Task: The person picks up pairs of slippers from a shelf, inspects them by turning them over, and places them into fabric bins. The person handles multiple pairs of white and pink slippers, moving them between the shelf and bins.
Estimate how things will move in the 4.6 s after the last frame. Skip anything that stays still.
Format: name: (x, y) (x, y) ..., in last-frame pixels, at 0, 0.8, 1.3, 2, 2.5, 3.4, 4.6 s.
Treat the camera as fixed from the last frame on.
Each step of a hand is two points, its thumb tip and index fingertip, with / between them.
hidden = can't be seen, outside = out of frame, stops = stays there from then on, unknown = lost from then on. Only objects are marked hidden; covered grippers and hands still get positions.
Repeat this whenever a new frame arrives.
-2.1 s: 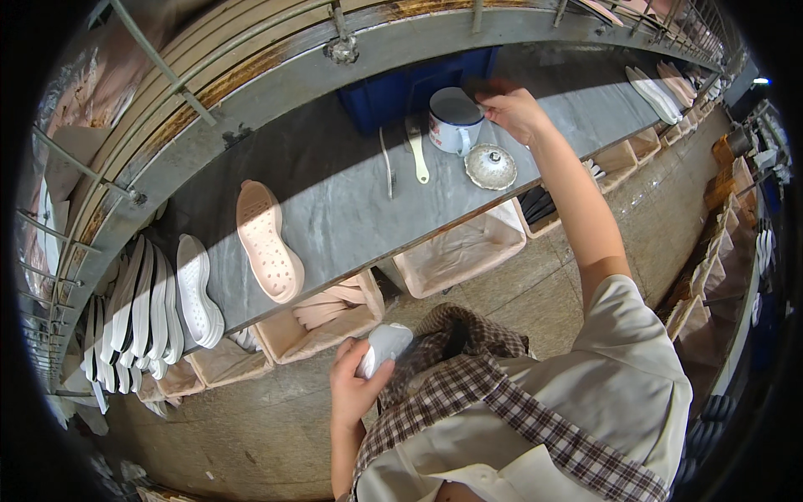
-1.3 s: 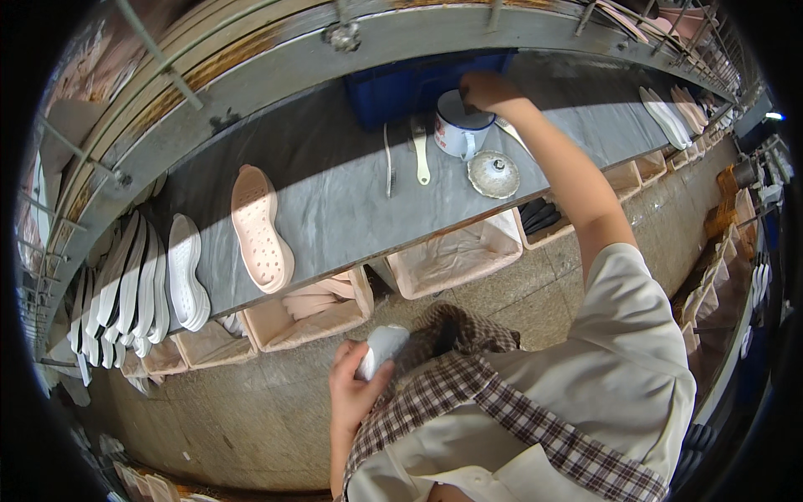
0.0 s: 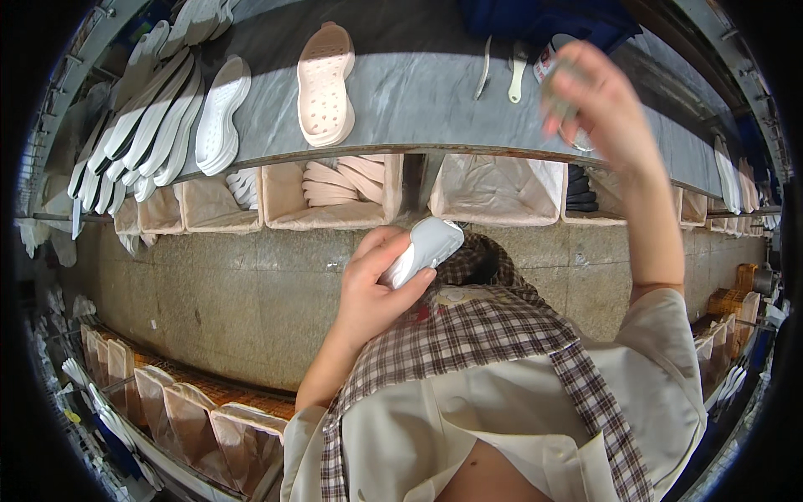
white and grey slipper sole: (423, 251) (423, 282) (430, 290) (431, 282) (423, 270) (431, 282) (433, 279)
small sandpaper piece, grey-green and red: (563, 92) (468, 236) (473, 239) (479, 245) (481, 224) (478, 257) (488, 245)
left hand: (430, 276)/(419, 235) (435, 294)/(431, 261) (447, 311)/(447, 280) (441, 297)/(440, 264) (431, 288)/(425, 250) (445, 304)/(443, 269) (444, 299)/(442, 264)
right hand: (564, 82)/(556, 68) (444, 265)/(445, 231) (446, 253)/(467, 238) (444, 259)/(463, 228) (460, 252)/(463, 228) (450, 272)/(468, 260) (461, 254)/(473, 252)

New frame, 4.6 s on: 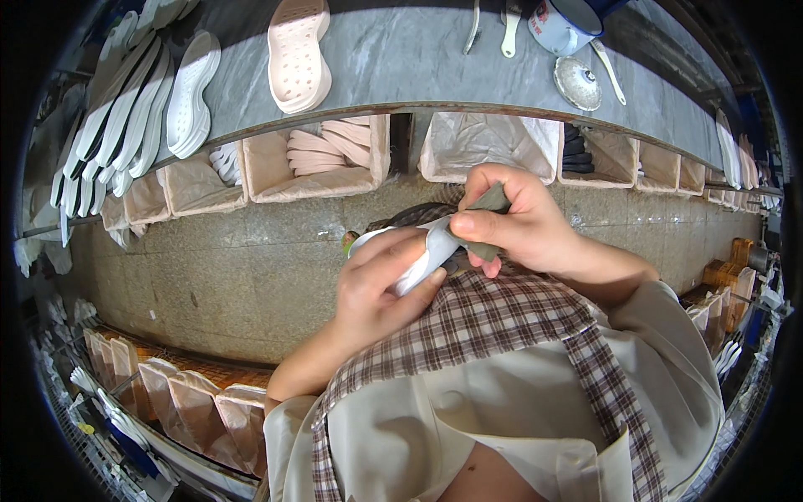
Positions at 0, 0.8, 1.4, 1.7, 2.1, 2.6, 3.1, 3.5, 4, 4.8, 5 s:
white and grey slipper sole: (424, 254) (420, 246) (421, 258) (422, 258) (424, 258) (422, 254) (414, 252) (408, 249) (360, 198) (334, 161) (344, 159)
small sandpaper piece, grey-green and red: (486, 216) (488, 208) (478, 225) (479, 229) (478, 231) (482, 231) (510, 201) (466, 230) (545, 60) (532, 59) (536, 57)
right hand: (455, 227)/(468, 223) (454, 213)/(468, 215) (441, 242)/(460, 230) (447, 241)/(467, 232) (447, 243)/(468, 236) (448, 233)/(468, 228) (479, 187)/(500, 190) (428, 249)/(455, 228) (536, 64)/(543, 47) (534, 82)/(528, 72) (542, 77)/(538, 73)

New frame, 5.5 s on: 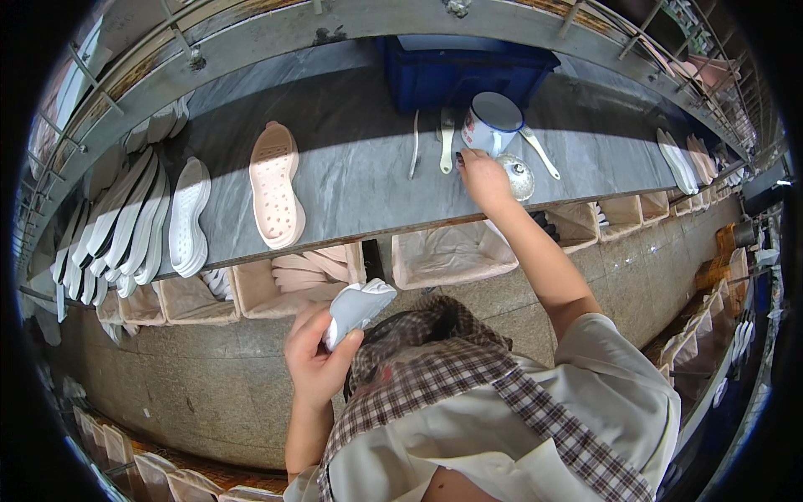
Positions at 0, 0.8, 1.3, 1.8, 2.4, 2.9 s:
white and grey slipper sole: (356, 309) (332, 288) (362, 276) (396, 303) (376, 319) (388, 318)
small sandpaper piece, grey-green and red: (460, 162) (464, 165) (464, 165) (464, 165) (436, 121) (470, 137)
left hand: (357, 333)/(342, 305) (329, 322)/(316, 282) (349, 309)/(344, 265) (373, 323)/(371, 279) (378, 336)/(362, 311) (388, 336)/(375, 310)
right hand: (464, 168)/(465, 158) (369, 306)/(354, 272) (392, 307)/(384, 268) (413, 256)/(398, 243) (440, 126)/(443, 127) (493, 139)/(491, 138)

